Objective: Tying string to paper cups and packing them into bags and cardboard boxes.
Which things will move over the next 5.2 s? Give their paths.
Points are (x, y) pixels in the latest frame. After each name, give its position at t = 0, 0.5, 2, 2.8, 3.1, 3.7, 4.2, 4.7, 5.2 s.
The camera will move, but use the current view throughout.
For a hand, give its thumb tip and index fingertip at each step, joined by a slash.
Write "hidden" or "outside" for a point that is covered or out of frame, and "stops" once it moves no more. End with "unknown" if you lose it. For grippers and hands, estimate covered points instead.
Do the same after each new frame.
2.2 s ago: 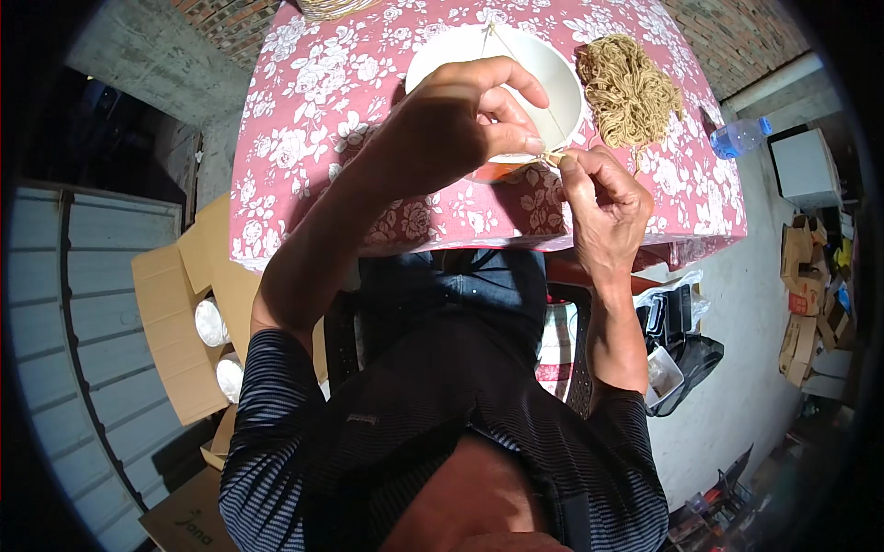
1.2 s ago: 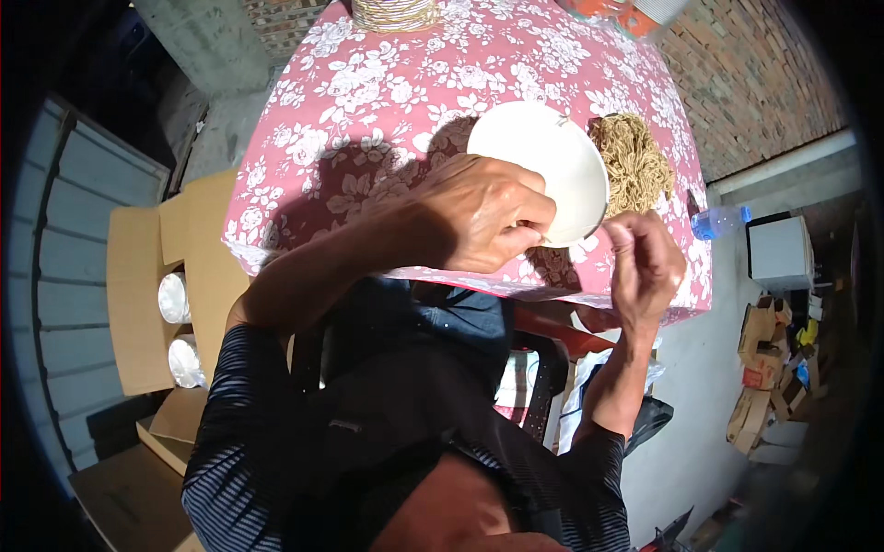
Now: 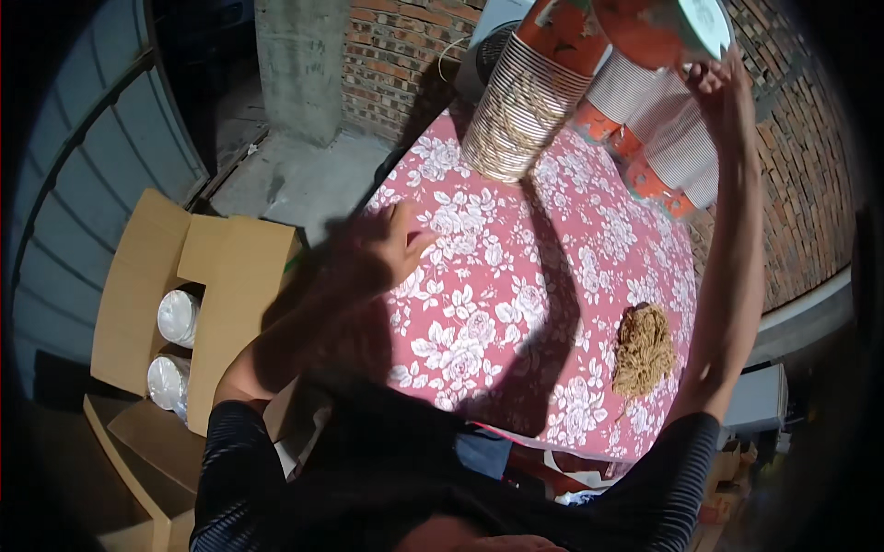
orange and teal paper cup: (660, 28) (585, 41) (658, 125) (652, 109) stops
stack of paper cups with string handles: (522, 105) (522, 105) (590, 192) (562, 203) stops
stack of paper cups without handles: (685, 155) (685, 155) (685, 155) (727, 168) (705, 164) (625, 357) (555, 476) (550, 509) (550, 509)
clear plastic bag: (685, 152) (685, 152) (685, 152) (731, 160) (712, 158) (610, 368) (514, 516) outside (498, 548)
left hand: (430, 238)/(420, 208) (449, 137)/(436, 113) (536, 158)/(538, 159) (480, 175)/(481, 153) (504, 190)/(502, 177) (548, 369)/(547, 318) (482, 434)/(499, 412) (484, 483)/(498, 468) (480, 469)/(480, 459)
right hand: (729, 57)/(707, 58) outside/(636, 21) (643, 192)/(609, 192) (707, 136)/(718, 126) (705, 168)/(714, 164) (553, 381)/(558, 370) (490, 470)/(496, 464) (504, 487)/(512, 473) (478, 481)/(487, 476)

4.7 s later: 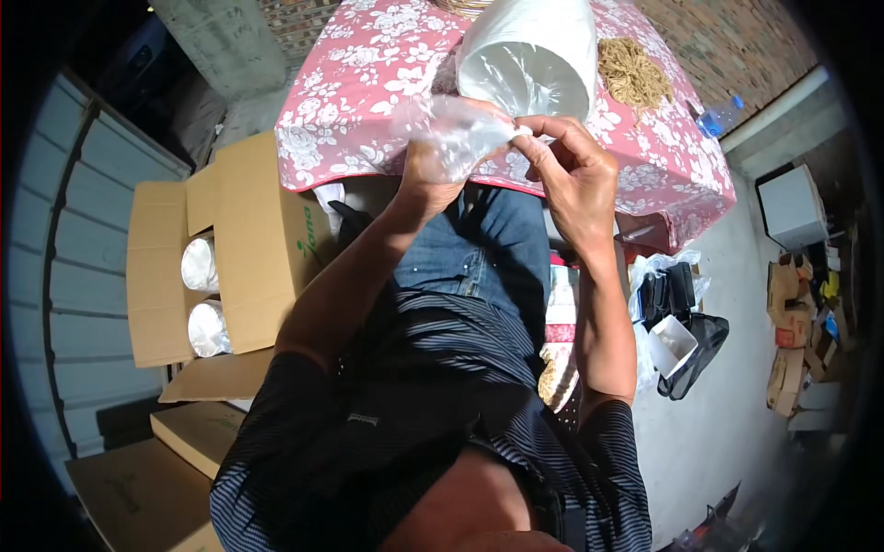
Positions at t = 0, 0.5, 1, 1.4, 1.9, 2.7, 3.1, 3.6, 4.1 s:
stack of paper cups without handles: (532, 58) (532, 58) (532, 58) (532, 58) (532, 58) (532, 58) (532, 58) (549, 45) outside
clear plastic bag: (508, 90) (500, 79) (518, 66) (530, 74) (547, 122) (532, 142) (519, 134) (528, 84) (553, 18)
left hand: (493, 138)/(499, 118) (481, 129)/(479, 127) (460, 119)/(463, 128) (469, 43)/(476, 31) (515, 131)/(508, 130) (439, 102)/(451, 104) (406, 115)/(395, 115) (495, 3)/(523, 29) outside
right hand: (521, 140)/(522, 126) (487, 143)/(494, 135) (505, 146)/(517, 149) (546, 132)/(545, 124) (560, 316)/(521, 301) (625, 140)/(607, 137) (615, 144)/(612, 159) (598, 43)/(561, 46) outside

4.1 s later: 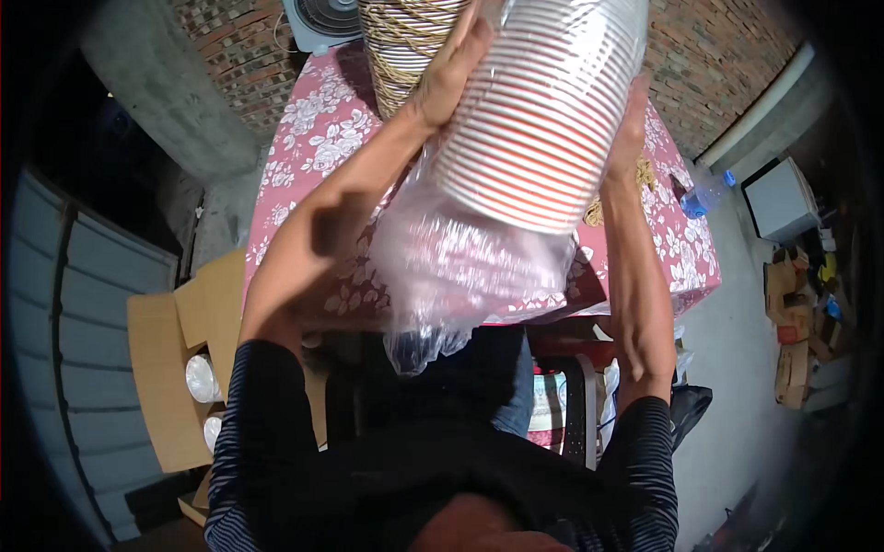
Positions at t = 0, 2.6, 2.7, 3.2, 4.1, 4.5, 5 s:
stack of paper cups without handles: (539, 110) (537, 212) (523, 190) (523, 190) (593, 29) (579, 35) (573, 77)
clear plastic bag: (508, 186) hidden hidden (80, 300) (464, 275) (477, 244) (548, 317)

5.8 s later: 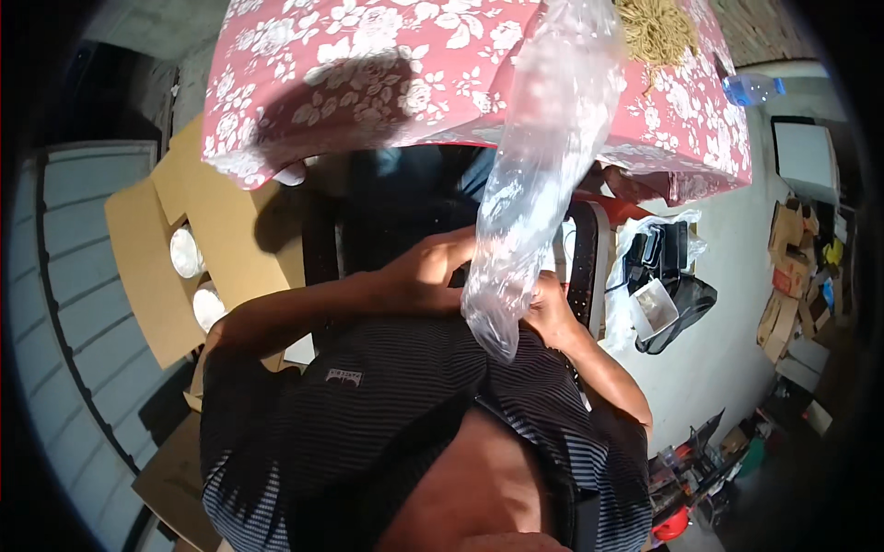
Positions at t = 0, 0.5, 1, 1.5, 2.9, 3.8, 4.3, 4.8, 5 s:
clear plastic bag: (541, 179) (451, 98) (194, 160) (150, 95) hidden hidden hidden hidden outside
left hand: (487, 303)/(511, 248) (324, 159)/(337, 171) (119, 259)/(116, 239) unknown
right hand: (500, 297)/(492, 276) (570, 150)/(556, 134) (269, 120)/(247, 117) (117, 64)/(168, 54) unknown

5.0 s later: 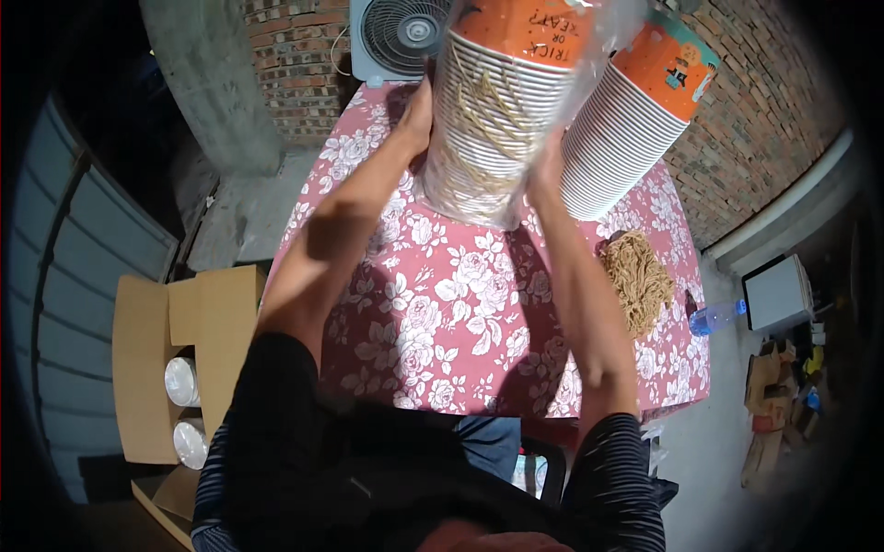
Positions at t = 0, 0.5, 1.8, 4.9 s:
orange and teal paper cup: (525, 28) (577, 56) hidden (424, 537)
stack of paper cups with string handles: (495, 127) (489, 194) (461, 454) outside
clear plastic bag: (503, 110) (495, 185) (467, 421) (551, 529)
left hand: (428, 61)/(458, 75) (387, 154)/(446, 159) (405, 467)/(397, 451) unknown
right hand: (565, 120)/(543, 117) (554, 203)/(523, 202) (547, 455)/(544, 448) unknown

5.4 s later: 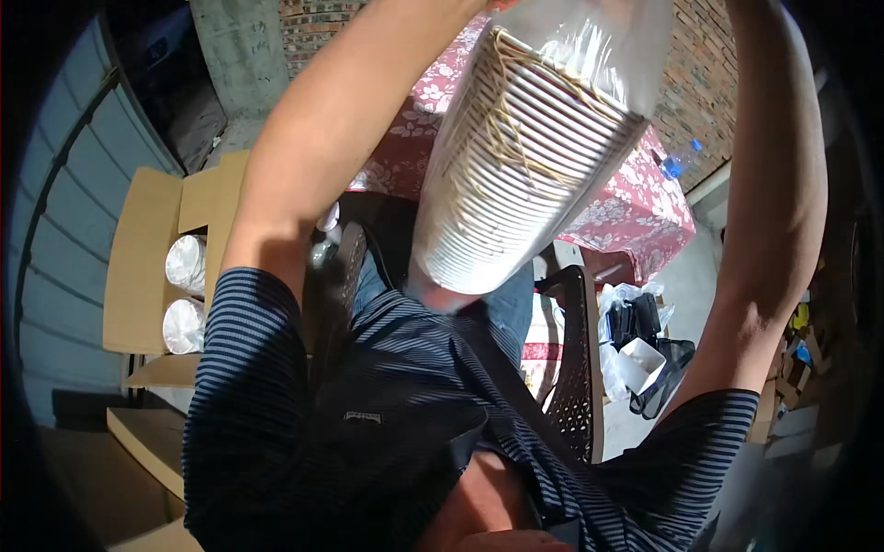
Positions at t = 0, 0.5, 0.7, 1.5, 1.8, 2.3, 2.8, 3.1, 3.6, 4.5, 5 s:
stack of paper cups with string handles: (518, 166) (523, 234) (558, 216) (535, 240) (543, 243) (578, 252) (540, 230) (520, 208) (543, 207) (553, 209) (541, 205)
clear plastic bag: (532, 145) (559, 206) (586, 193) (577, 225) (561, 230) (595, 240) (552, 221) (530, 197) (554, 190) (559, 197) (544, 199)
left hand: outside (675, 111)/(664, 146) (707, 97)/(703, 110) (664, 167)/(662, 182) (687, 182)/(678, 199) (718, 186)/(696, 213) (682, 164)/(672, 174) (642, 122)/(642, 121) (628, 97)/(662, 114) (626, 85)/(613, 95) (643, 107)/(617, 119)

